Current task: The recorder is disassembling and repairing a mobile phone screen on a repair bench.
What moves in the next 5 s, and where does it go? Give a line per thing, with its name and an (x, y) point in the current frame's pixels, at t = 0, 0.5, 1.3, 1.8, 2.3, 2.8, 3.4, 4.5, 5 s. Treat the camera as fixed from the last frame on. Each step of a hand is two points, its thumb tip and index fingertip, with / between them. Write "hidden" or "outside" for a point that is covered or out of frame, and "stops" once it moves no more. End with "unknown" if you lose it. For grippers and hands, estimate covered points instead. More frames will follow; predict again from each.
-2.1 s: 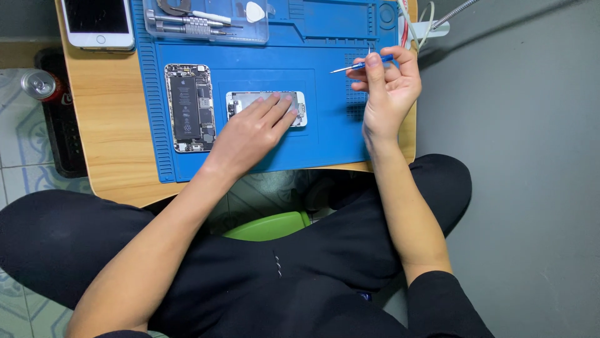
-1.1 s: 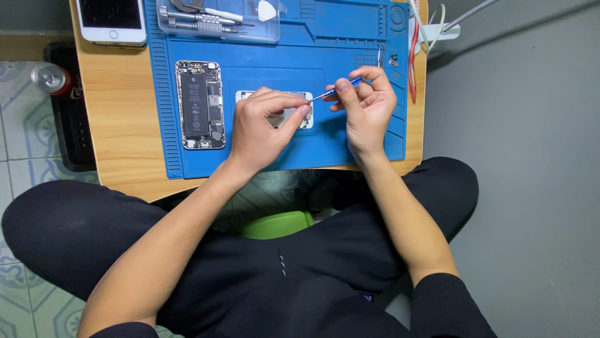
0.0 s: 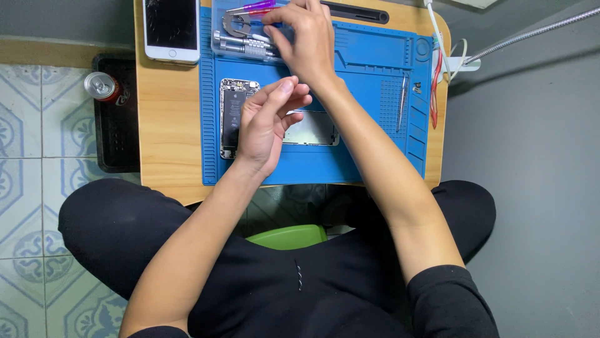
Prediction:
blue-handled screwdriver: (295, 38) (262, 25) stops
curved metal tweezers: (401, 103) (401, 103) (406, 100) (408, 99) (425, 111) (414, 129) (407, 125) (435, 79) (415, 64)
left hand: (286, 89)/(296, 80) (285, 90)/(294, 81) (327, 123)/(328, 118) (330, 124)/(333, 119) (331, 126)/(336, 120) (335, 128)/(341, 127) (334, 125)/(339, 132) (331, 139)/(330, 115) (324, 143)/(325, 119)
right hand: (267, 30)/(267, 25) (318, 54)/(305, 56) (407, 87)/(410, 84) (410, 89)/(402, 85) (397, 110)/(391, 104) (373, 127)/(364, 128) (362, 121)/(357, 127) (404, 72)/(400, 72) (390, 60)/(388, 62)

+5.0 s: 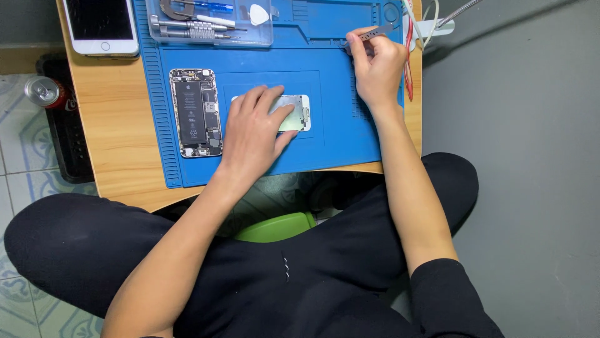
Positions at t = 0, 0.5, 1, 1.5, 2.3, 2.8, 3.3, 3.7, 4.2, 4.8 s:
blue-handled screwdriver: (208, 6) (208, 6) (208, 6) (208, 6) (208, 6) (208, 6) (216, 3) (222, 2) (326, 80) (313, 92)
curved metal tweezers: (367, 37) (364, 33) (371, 34) (345, 121) (365, 65) (349, 86) stops
left hand: (292, 132)/(289, 107) (292, 132)/(289, 107) (292, 132)/(289, 106) (289, 130)/(293, 110) (281, 126)/(286, 105) stops
right hand: (351, 34)/(350, 36) (349, 31)/(350, 32) (353, 31)/(352, 32) (328, 106)/(325, 103) (362, 82)/(361, 61) (346, 71)/(346, 56) (211, 10)/(214, 3) (227, 7)/outside (323, 80)/(326, 61) (308, 97)/(324, 77)

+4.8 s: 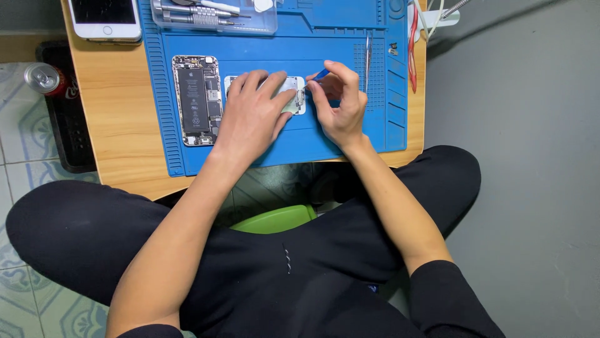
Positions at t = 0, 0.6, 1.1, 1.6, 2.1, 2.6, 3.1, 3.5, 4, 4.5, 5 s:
blue-handled screwdriver: (318, 77) (311, 79) (310, 80) (309, 83) (304, 85) (304, 85) (305, 83) (304, 83) (306, 79) (327, 77) (325, 76)
left hand: (285, 111)/(290, 89) (285, 113)/(290, 88) (286, 114)/(291, 89) (286, 113)/(291, 95) (286, 113)/(291, 95) (285, 113)/(289, 92) (286, 114)/(290, 91) (285, 114)/(289, 92) (284, 114)/(289, 92) (299, 106)/(299, 97) (297, 98)/(298, 98)
right hand: (312, 83)/(329, 61) (305, 85)/(320, 65) (304, 87)/(319, 68) (306, 82)/(312, 72) (305, 84)/(302, 75) (300, 86)/(303, 74) (307, 84)/(303, 69) (301, 85)/(301, 69) (305, 83)/(307, 63) (329, 77)/(344, 49) (326, 76)/(341, 48)

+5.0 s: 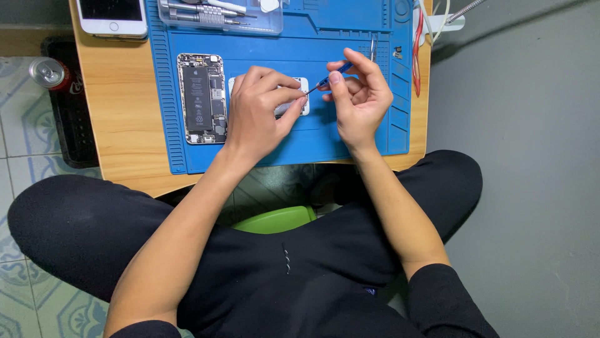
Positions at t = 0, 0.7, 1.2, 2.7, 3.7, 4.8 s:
blue-handled screwdriver: (331, 77) outside outside outside stops
curved metal tweezers: (372, 53) (372, 53) (372, 53) (375, 72) (353, 76) (398, 23)
left hand: (302, 98)/(303, 98) (300, 98)/(296, 101) (298, 92)/(299, 92) (304, 97)/(306, 98) (303, 97)/(305, 101) (301, 113)/(298, 88)
right hand: (332, 76)/(348, 50) (239, 5)/outside outside (349, 78)/(339, 85) (328, 81)/(324, 86) (377, 22)/(374, 24)

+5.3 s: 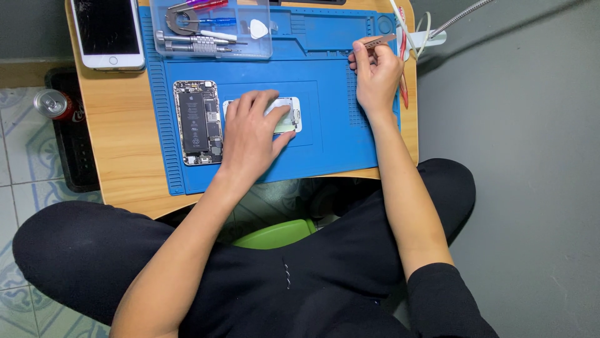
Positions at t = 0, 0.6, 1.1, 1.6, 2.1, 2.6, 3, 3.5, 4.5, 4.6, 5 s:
blue-handled screwdriver: (213, 22) (213, 22) (213, 22) (213, 22) (210, 21) (225, 14) (305, 57) (320, 89) (306, 94) (306, 94) (304, 100)
curved metal tweezers: (373, 44) (383, 70) (374, 83) (364, 73) (368, 85) stops
left hand: (291, 131)/(287, 108) (290, 131)/(286, 108) (289, 131)/(292, 111) (286, 129)/(292, 114) (282, 126)/(283, 119) (286, 127)/(287, 118) (287, 124)/(290, 117) stops
right hand: (356, 43)/(354, 44) (370, 60)/(369, 54) (372, 82)/(369, 67) (365, 81)/(366, 69) (222, 26)/(214, 18) (233, 31)/(234, 21) (299, 77)/(305, 64) (312, 94)/(321, 75) (302, 100)/(309, 78) (302, 99)/(310, 78) (298, 101)/(303, 88)

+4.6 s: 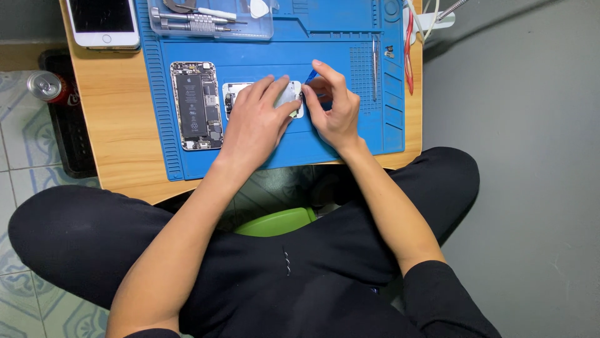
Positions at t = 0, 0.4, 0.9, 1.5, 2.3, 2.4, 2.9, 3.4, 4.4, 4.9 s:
blue-handled screwdriver: (309, 80) (308, 85) (306, 87) (305, 88) (312, 82) (316, 81) (329, 79) (327, 80) (297, 37) outside
left hand: (290, 115)/(297, 104) (290, 116)/(296, 105) (288, 117)/(295, 106) (292, 114)/(294, 104) (289, 118)/(295, 99) (289, 116)/(294, 97) (297, 110)/(295, 94) (297, 104)/(297, 101) (298, 110)/(297, 109) (292, 106)/(291, 107)
right hand: (306, 84)/(314, 61) (301, 85)/(307, 72) (300, 85)/(302, 73) (299, 90)/(297, 75) (307, 87)/(314, 61) (310, 86)/(319, 60) (324, 83)/(345, 50) (322, 83)/(344, 54) (294, 44)/(296, 36) (210, 3)/outside

